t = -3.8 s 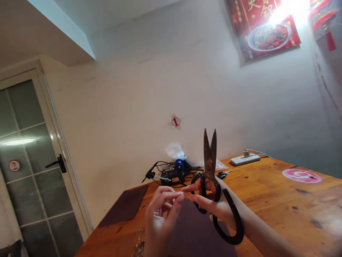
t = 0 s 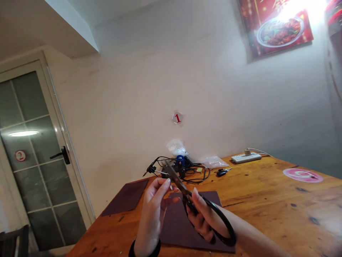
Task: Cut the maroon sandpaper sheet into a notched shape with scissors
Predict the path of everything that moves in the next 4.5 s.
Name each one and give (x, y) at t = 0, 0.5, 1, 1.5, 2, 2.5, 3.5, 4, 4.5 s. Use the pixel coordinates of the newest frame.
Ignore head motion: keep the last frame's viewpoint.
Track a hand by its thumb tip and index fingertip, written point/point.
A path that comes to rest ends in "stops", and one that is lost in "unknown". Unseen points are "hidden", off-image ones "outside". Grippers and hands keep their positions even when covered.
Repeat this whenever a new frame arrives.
large black-handled scissors: (182, 188) (205, 168) (203, 168) (198, 173) (187, 175) (183, 185) (184, 188) (193, 175) (189, 180)
tiny sandpaper scrap: (172, 181) (187, 185) (189, 185) (188, 184) (179, 182) (176, 182) (174, 185) (185, 190) (186, 188)
left hand: (172, 180)/(170, 185) (189, 185)/(186, 192) (191, 185)/(190, 192) (191, 185)/(190, 186) (180, 181)/(180, 182) (176, 182)/(176, 182) (174, 184)/(174, 184) (188, 191)/(189, 193) (187, 195)/(190, 194)
right hand: (189, 185)/(192, 211) (190, 182)/(198, 180) (192, 184)/(196, 181) (191, 182)/(197, 178) (188, 187)/(189, 188) (183, 194)/(182, 196) (180, 200)/(189, 200) (187, 191)/(191, 185) (189, 192)/(193, 186)

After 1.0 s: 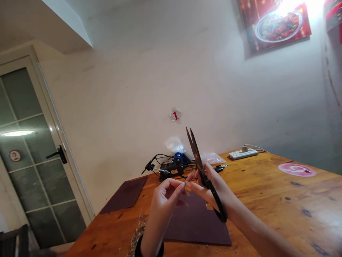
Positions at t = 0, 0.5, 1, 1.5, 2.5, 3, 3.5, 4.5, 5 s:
large black-handled scissors: (199, 165) (195, 170) (184, 172) (180, 182) (181, 185) (190, 172) (186, 177) (201, 162) (178, 183)
tiny sandpaper scrap: (185, 182) (185, 181) (175, 179) (173, 179) (171, 183) (182, 187) (183, 185) (185, 181) (168, 178)
left hand: (188, 182)/(186, 189) (187, 182)/(187, 183) (176, 179)/(177, 180) (173, 179)/(172, 179) (170, 181)/(171, 181) (185, 188)/(186, 190) (184, 192)/(187, 191) (187, 184)/(189, 193) (168, 179)/(170, 188)
right hand: (189, 181)/(193, 178) (188, 179)/(194, 175) (185, 184)/(186, 185) (179, 192)/(179, 193) (176, 197)/(186, 197) (183, 188)/(188, 182) (186, 189)/(190, 183) (188, 180)/(191, 181) (182, 198)/(184, 202)

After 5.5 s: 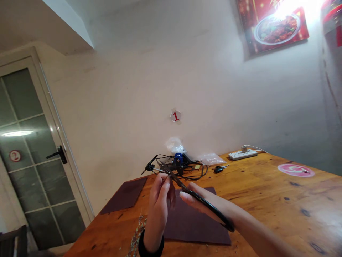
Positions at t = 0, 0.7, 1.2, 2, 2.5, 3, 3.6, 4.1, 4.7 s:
large black-handled scissors: (179, 183) (180, 183) (181, 184) (198, 167) (201, 166) (199, 167) (193, 172) (195, 168) (181, 182)
tiny sandpaper scrap: (169, 177) (170, 177) (171, 178) (179, 180) (181, 180) (180, 181) (182, 190) (183, 184) (173, 178)
left hand: (171, 178)/(171, 187) (174, 177)/(171, 184) (175, 178)/(171, 182) (179, 180)/(179, 191) (180, 181)/(183, 191) (178, 181)/(180, 192) (184, 189)/(180, 197) (183, 182)/(181, 192) (172, 178)/(169, 187)
right hand: (180, 199)/(186, 201) (179, 199)/(190, 200) (180, 198)/(188, 201) (182, 181)/(190, 181) (185, 180)/(193, 178) (186, 182)/(193, 178) (185, 191)/(190, 184) (185, 185)/(190, 181) (184, 194)/(193, 202)

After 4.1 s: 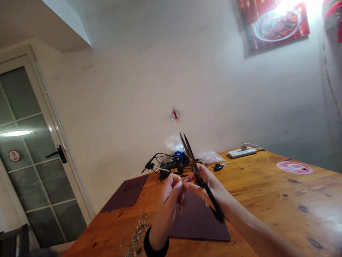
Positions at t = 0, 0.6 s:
large black-handled scissors: (194, 166) (181, 180)
tiny sandpaper scrap: (183, 182) (172, 176)
left hand: (183, 180)/(181, 189) (172, 176)/(169, 185)
right hand: (185, 183)/(190, 179) (184, 192)/(193, 199)

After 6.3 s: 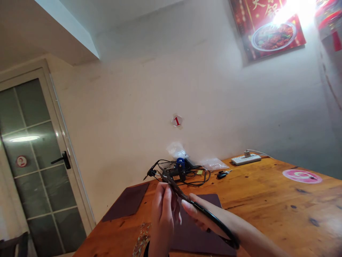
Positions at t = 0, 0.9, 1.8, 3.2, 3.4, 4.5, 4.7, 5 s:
large black-handled scissors: (178, 192) (176, 193) (199, 175) (180, 193) (179, 194) (202, 172) (198, 174) (197, 176)
tiny sandpaper scrap: (169, 186) hidden (183, 193) (169, 183) (169, 183) (182, 188) stops
left hand: (172, 185)/(173, 194) (171, 195)/(166, 188) (183, 194)/(179, 206) (170, 185)/(169, 191) (171, 184)/(171, 190) (181, 188)/(181, 200) (183, 188)/(189, 195) (181, 186)/(184, 195)
right hand: (180, 204)/(188, 215) (174, 206)/(177, 208) (185, 189)/(191, 189) (179, 204)/(183, 210) (180, 203)/(179, 209) (185, 184)/(194, 184) (184, 188)/(196, 186) (186, 190)/(193, 188)

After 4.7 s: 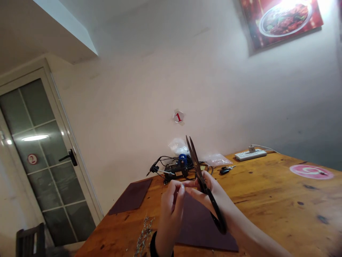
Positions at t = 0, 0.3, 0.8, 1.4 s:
large black-handled scissors: (198, 171) (197, 173) (180, 188) (181, 189)
tiny sandpaper scrap: (183, 184) (182, 185) (169, 180) (170, 179)
left hand: (182, 186)/(189, 193) (180, 184)/(184, 193) (170, 182)/(171, 188) (172, 181)/(172, 187)
right hand: (184, 187)/(196, 184) (185, 188)/(193, 186) (179, 200)/(182, 206) (177, 200)/(183, 203)

